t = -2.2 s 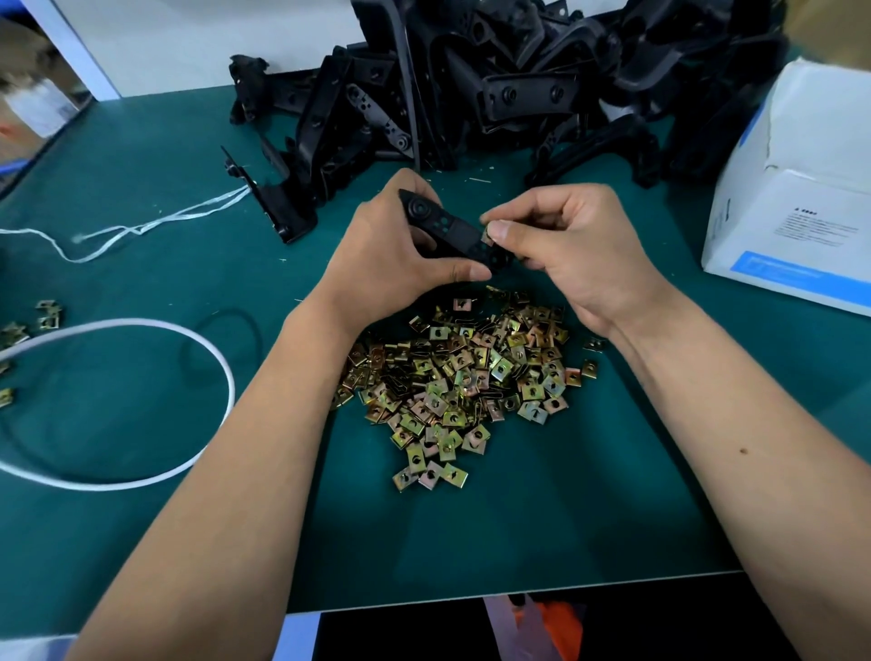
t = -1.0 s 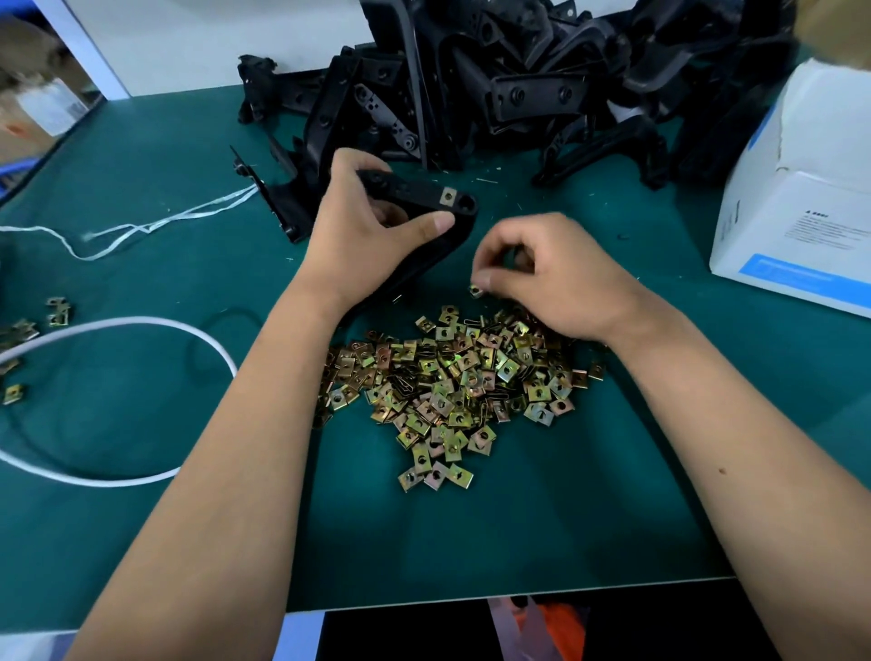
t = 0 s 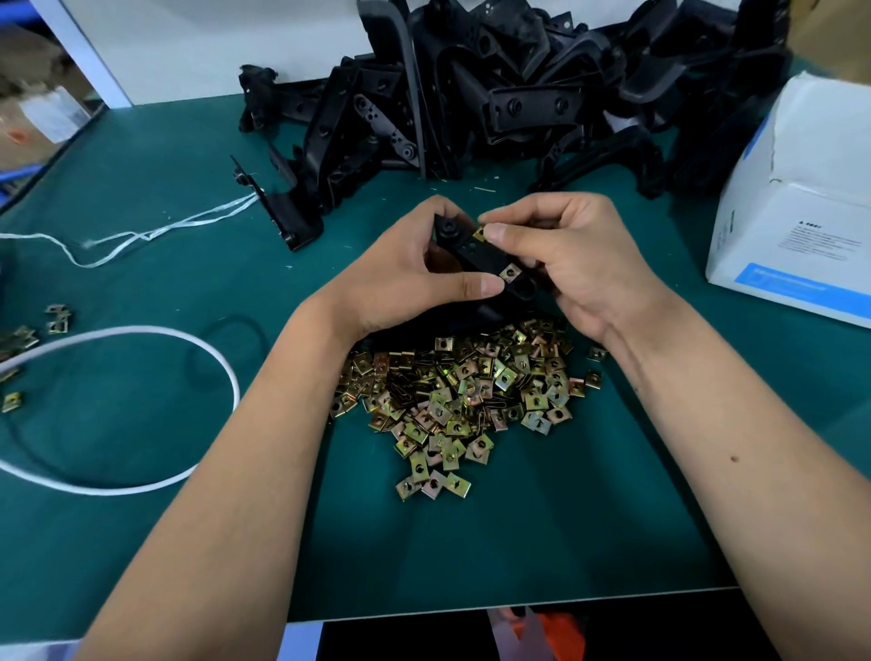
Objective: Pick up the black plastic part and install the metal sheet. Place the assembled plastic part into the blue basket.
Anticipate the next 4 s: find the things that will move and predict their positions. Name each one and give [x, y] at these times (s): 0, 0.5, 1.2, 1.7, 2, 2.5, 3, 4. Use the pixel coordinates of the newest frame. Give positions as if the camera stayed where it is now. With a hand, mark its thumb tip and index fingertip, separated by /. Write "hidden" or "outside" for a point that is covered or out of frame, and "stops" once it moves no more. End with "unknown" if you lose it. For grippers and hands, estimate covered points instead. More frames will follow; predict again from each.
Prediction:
black plastic bracket: [479, 258] [485, 255] [481, 253] [480, 255] [470, 249] [460, 242] [477, 248] [477, 248]
left hand: [497, 285]/[468, 240] [512, 283]/[472, 240] [507, 281]/[467, 239] [505, 280]/[470, 238] [504, 267]/[462, 233] [498, 257]/[457, 233] stops
right hand: [489, 238]/[484, 227] [495, 230]/[485, 221] [491, 233]/[484, 223] [491, 235]/[484, 230] [481, 220]/[473, 222] [470, 221]/[467, 227] [494, 197]/[468, 230] [500, 196]/[469, 226]

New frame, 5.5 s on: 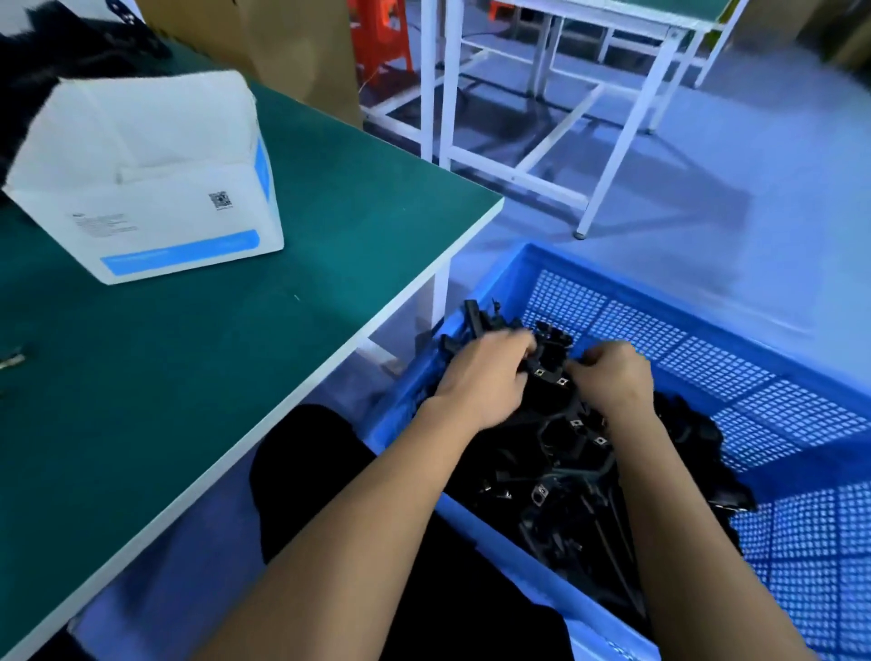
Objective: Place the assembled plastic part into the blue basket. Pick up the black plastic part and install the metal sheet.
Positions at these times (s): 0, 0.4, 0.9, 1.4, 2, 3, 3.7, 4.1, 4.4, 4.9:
left hand: [521, 372]/[526, 350] [245, 163]/[248, 129] outside outside outside outside outside outside outside outside
right hand: [567, 366]/[583, 378] [308, 209]/[300, 228] outside outside outside outside outside outside outside outside

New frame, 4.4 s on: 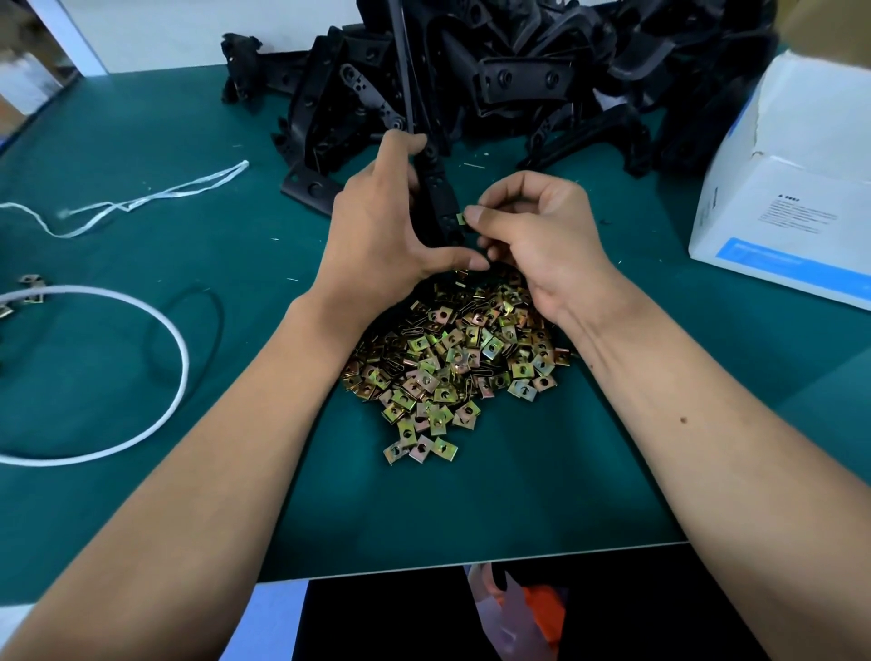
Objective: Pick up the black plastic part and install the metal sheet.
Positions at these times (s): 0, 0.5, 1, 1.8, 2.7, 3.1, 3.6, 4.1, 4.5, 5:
black plastic bracket: [433, 202] [440, 204] [378, 184] [384, 189] [456, 210] [462, 214] [452, 208] [427, 206] [428, 194] [400, 212]
brass metal clip: [463, 218] [456, 225] [404, 193] [409, 202] [469, 236] [477, 238] [466, 231] [445, 231] [442, 218] [443, 231]
copper-tinted metal clip: hidden hidden hidden [456, 213] [480, 189] [470, 192] [464, 186] [438, 185] [436, 172] [444, 185]
left hand: [491, 261]/[416, 149] [487, 266]/[433, 148] [417, 226]/[348, 132] [432, 227]/[362, 135] [481, 276]/[451, 148] [491, 277]/[455, 151] [480, 275]/[450, 140] [458, 270]/[430, 137] [465, 261]/[422, 125] [399, 279]/[422, 168]
right hand: [466, 220]/[484, 211] [462, 224]/[481, 205] [417, 263]/[416, 256] [460, 207]/[444, 194] [487, 171]/[485, 203] [477, 170]/[481, 208] [479, 182]/[476, 200] [446, 176]/[447, 202] [469, 160]/[460, 197] [477, 181]/[471, 210]

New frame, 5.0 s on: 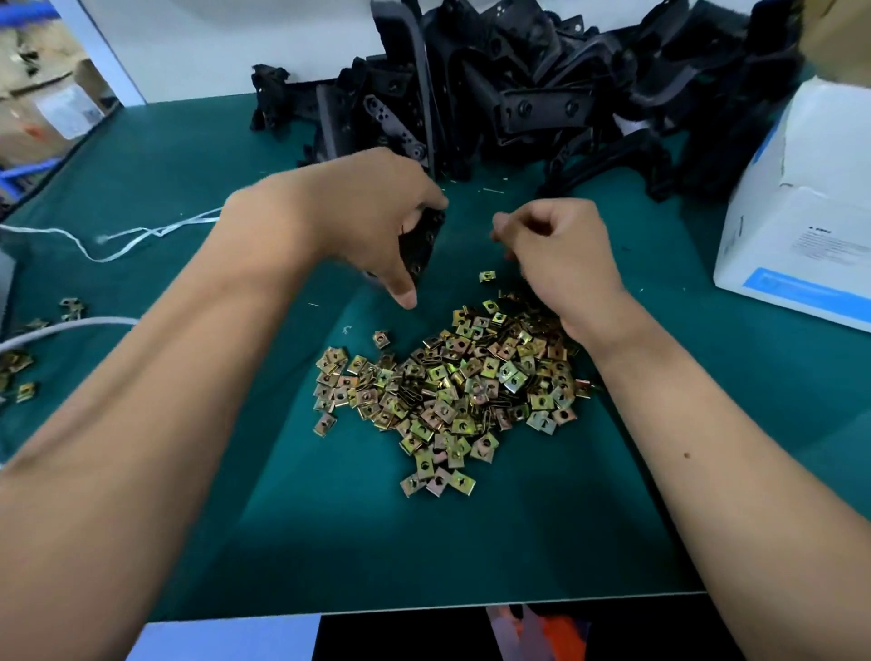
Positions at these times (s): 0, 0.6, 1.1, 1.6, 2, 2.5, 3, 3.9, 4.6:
black plastic bracket: [421, 240] [456, 247] [294, 139] [424, 213] [467, 234] [467, 235] [471, 238] [480, 245] [458, 231]
brass metal clip: [463, 260] [464, 275] [322, 160] [441, 233] [477, 258] [479, 261] [483, 263] [492, 268] [473, 249]
copper-tinted metal clip: [467, 216] [474, 229] [353, 227] [219, 226] stops
brass metal clip: hidden hidden hidden [490, 251] [492, 214] [492, 216] [496, 220] [490, 223] [458, 209]
left hand: [419, 306]/[443, 196] [473, 318]/[473, 186] [358, 182]/[230, 67] [462, 265]/[410, 147] [488, 297]/[463, 167] [489, 301]/[464, 170] [494, 305]/[471, 171] [504, 311]/[489, 172] [504, 280]/[435, 170]
right hand: [497, 210]/[491, 237] [476, 225]/[473, 238] [431, 227]/[420, 201] [491, 254]/[496, 250] [503, 217]/[495, 204] [500, 218]/[512, 194] [511, 216]/[509, 203] [496, 221]/[498, 232] [488, 224]/[486, 260]

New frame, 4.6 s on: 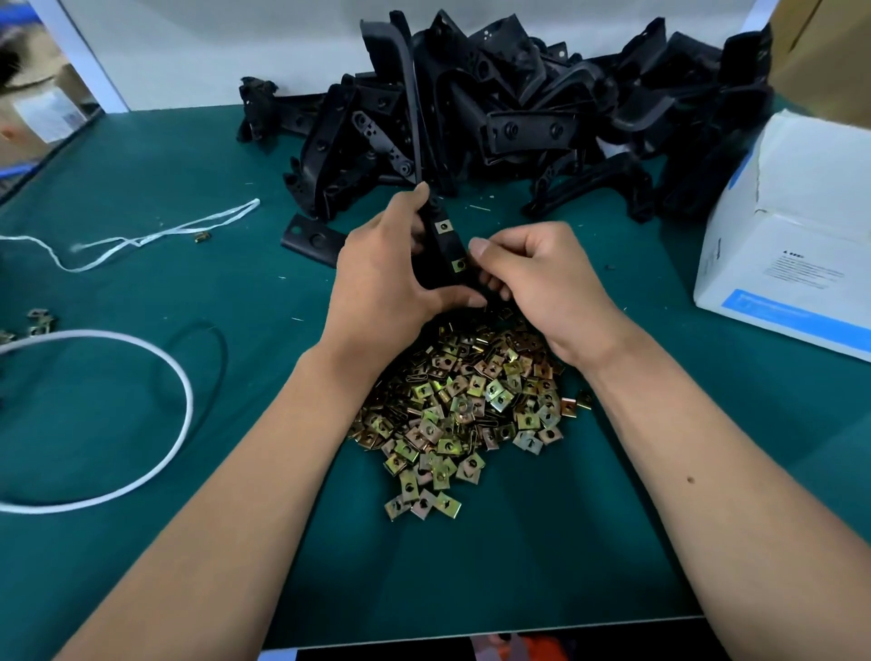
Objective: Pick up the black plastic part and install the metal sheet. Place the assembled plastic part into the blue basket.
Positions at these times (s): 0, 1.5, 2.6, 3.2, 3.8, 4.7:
black plastic bracket: [444, 248] outside hidden hidden hidden hidden
black plastic bracket: [325, 140] [325, 140] [325, 140] [327, 143] [293, 169] [383, 159]
brass metal clip: hidden hidden hidden [469, 302] [478, 272] [471, 276]
left hand: [489, 297]/[421, 187] outside [491, 229]/[487, 199] [383, 192]/[324, 170] [262, 202]/[253, 197] [377, 210]/[393, 184]
right hand: [474, 242]/[471, 278] outside [498, 339]/[525, 324] [471, 308]/[460, 306] [482, 259]/[478, 283] [469, 282]/[456, 261]

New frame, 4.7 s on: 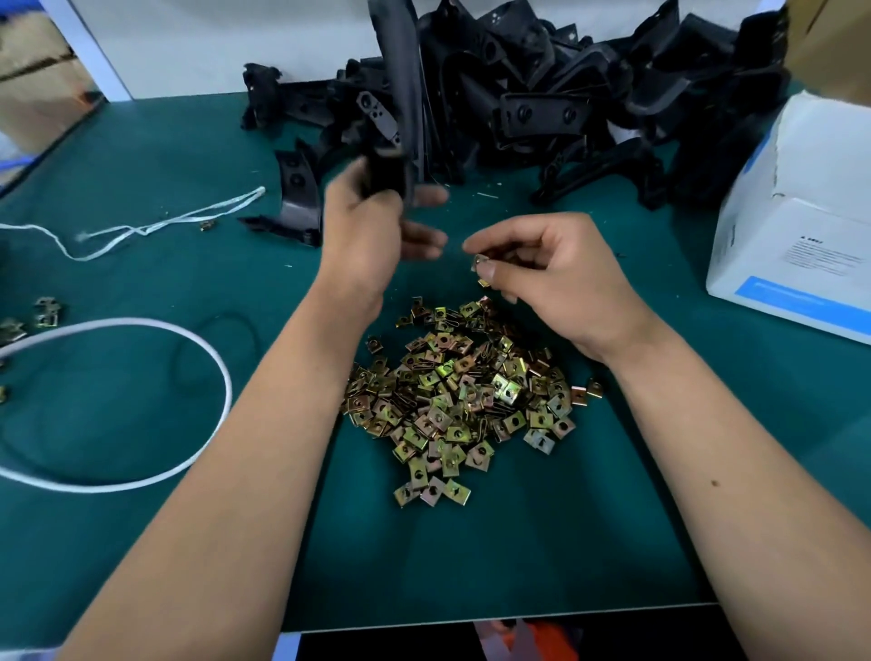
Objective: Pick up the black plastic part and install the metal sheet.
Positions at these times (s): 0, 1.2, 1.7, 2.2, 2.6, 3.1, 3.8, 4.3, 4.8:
black plastic bracket: [392, 143] [424, 181] [432, 185] [432, 183] [397, 193] [410, 198] [432, 216] [447, 222] [455, 224]
brass metal clip: [480, 263] [470, 213] [469, 220] [464, 216] [414, 222] [429, 231] [453, 243] [470, 248] [477, 249]
brass metal clip: hidden hidden hidden hidden [484, 284] [487, 256] [502, 218] [501, 211] [508, 211]
left hand: [385, 197]/[401, 170] [421, 159]/[458, 220] [430, 165]/[460, 221] [443, 156]/[467, 209] [407, 173]/[411, 194] [453, 203]/[448, 204] [461, 202]/[463, 208] [475, 213]/[487, 212] [480, 215]/[491, 218]
right hand: [478, 270]/[465, 248] [485, 216]/[477, 221] [480, 220]/[474, 230] [471, 215]/[467, 234] [483, 279]/[481, 267] [483, 259]/[474, 250] [508, 221]/[511, 211] [505, 223]/[509, 215] [507, 224]/[508, 217]

